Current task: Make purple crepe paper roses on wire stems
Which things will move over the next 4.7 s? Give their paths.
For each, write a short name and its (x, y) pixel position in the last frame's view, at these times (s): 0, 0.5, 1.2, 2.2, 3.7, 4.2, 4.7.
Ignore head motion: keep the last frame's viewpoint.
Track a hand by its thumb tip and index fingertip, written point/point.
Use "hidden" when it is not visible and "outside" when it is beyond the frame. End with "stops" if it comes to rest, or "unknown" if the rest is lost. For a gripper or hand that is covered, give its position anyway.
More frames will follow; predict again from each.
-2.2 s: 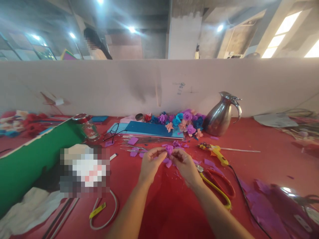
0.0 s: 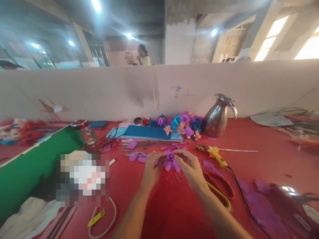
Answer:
purple crepe paper rose on wire stem: (170, 157) (171, 157) (170, 155) (168, 154) (168, 155) (169, 153) (143, 143)
left hand: (166, 158)/(170, 157) (167, 160)/(171, 158) (167, 158)/(169, 157) (165, 158)/(169, 157) (168, 158)/(169, 155) (167, 158)/(169, 157) (144, 148)/(145, 148)
right hand: (175, 156)/(172, 155) (176, 156)/(172, 157) (178, 155)/(176, 154) (173, 159)/(172, 159) (173, 161)/(171, 157) (171, 160)/(168, 159) (174, 165)/(168, 164)

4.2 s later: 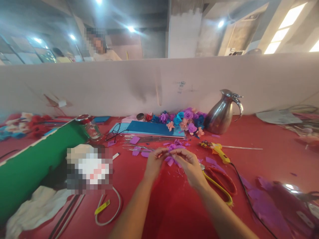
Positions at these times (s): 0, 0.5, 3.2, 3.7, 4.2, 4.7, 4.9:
purple crepe paper rose on wire stem: (171, 149) (146, 138) (150, 146) (150, 145) (150, 144) (146, 142) (149, 143)
left hand: (170, 154)/(171, 152) (147, 143)/(147, 143) (154, 155)/(153, 155) unknown
right hand: (174, 155)/(171, 154) (176, 160)/(171, 160) (168, 155)/(166, 155) (167, 154)/(164, 153) (164, 152)/(164, 156) (164, 151)/(165, 154) (164, 152)/(164, 153)

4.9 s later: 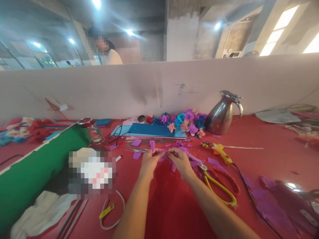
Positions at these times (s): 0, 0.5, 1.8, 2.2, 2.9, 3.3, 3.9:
purple crepe paper rose on wire stem: (152, 145) (151, 146) (158, 150) (159, 154) (162, 158) stops
yellow hot glue gun: (219, 149) (219, 149) (219, 149) (210, 155) (189, 169) (186, 171) (186, 169)
purple crepe paper petal: (163, 155) (163, 155) (165, 166) (164, 170) (165, 170) stops
left hand: (165, 152)/(163, 151) (163, 152)/(162, 152) (163, 163)/(161, 162) (163, 166)/(160, 165) (163, 168)/(161, 167) stops
right hand: (167, 153)/(167, 154) (168, 152)/(168, 155) (217, 152)/(224, 158) unknown

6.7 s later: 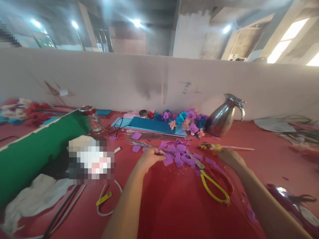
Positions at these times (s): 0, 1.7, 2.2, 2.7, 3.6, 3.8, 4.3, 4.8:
purple crepe paper rose on wire stem: (162, 146) (164, 136) (165, 136) (165, 137) (176, 147) stops
purple crepe paper petal: (168, 160) hidden (193, 137) (213, 130) (179, 145) stops
left hand: (166, 158)/(165, 156) (166, 144)/(165, 145) (166, 146)/(164, 146) (167, 146)/(164, 147) (176, 153)/(172, 150) stops

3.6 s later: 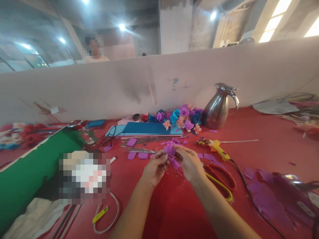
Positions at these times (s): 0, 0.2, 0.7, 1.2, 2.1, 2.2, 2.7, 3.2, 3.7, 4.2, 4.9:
left hand: (169, 157)/(166, 154) (169, 157)/(166, 155) (169, 158)/(167, 155) (168, 156)/(165, 154) (167, 155)/(166, 153) (168, 155)/(167, 153) (170, 155)/(169, 156) (170, 154)/(170, 155) (164, 152)/(166, 155) stops
right hand: (175, 147)/(173, 148) (174, 147)/(173, 149) (174, 148)/(174, 149) (177, 148)/(175, 146) (168, 154)/(165, 150) (168, 154)/(166, 150) (169, 154)/(168, 153) (170, 152)/(169, 154) (169, 152)/(170, 155) (168, 153)/(169, 154) (166, 155)/(165, 153)

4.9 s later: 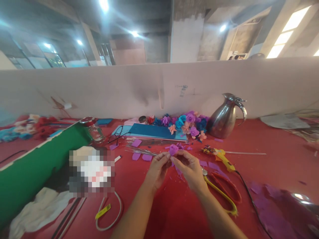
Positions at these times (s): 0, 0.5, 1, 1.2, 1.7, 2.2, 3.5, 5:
purple crepe paper rose on wire stem: (173, 151) (172, 157) (172, 154) stops
right hand: (173, 159)/(172, 156) (170, 163)/(167, 160) (171, 160)/(169, 162) (170, 159)/(168, 160) (172, 161)/(169, 161) (175, 161)/(170, 159) (172, 161)/(167, 159) (167, 162)/(166, 165)

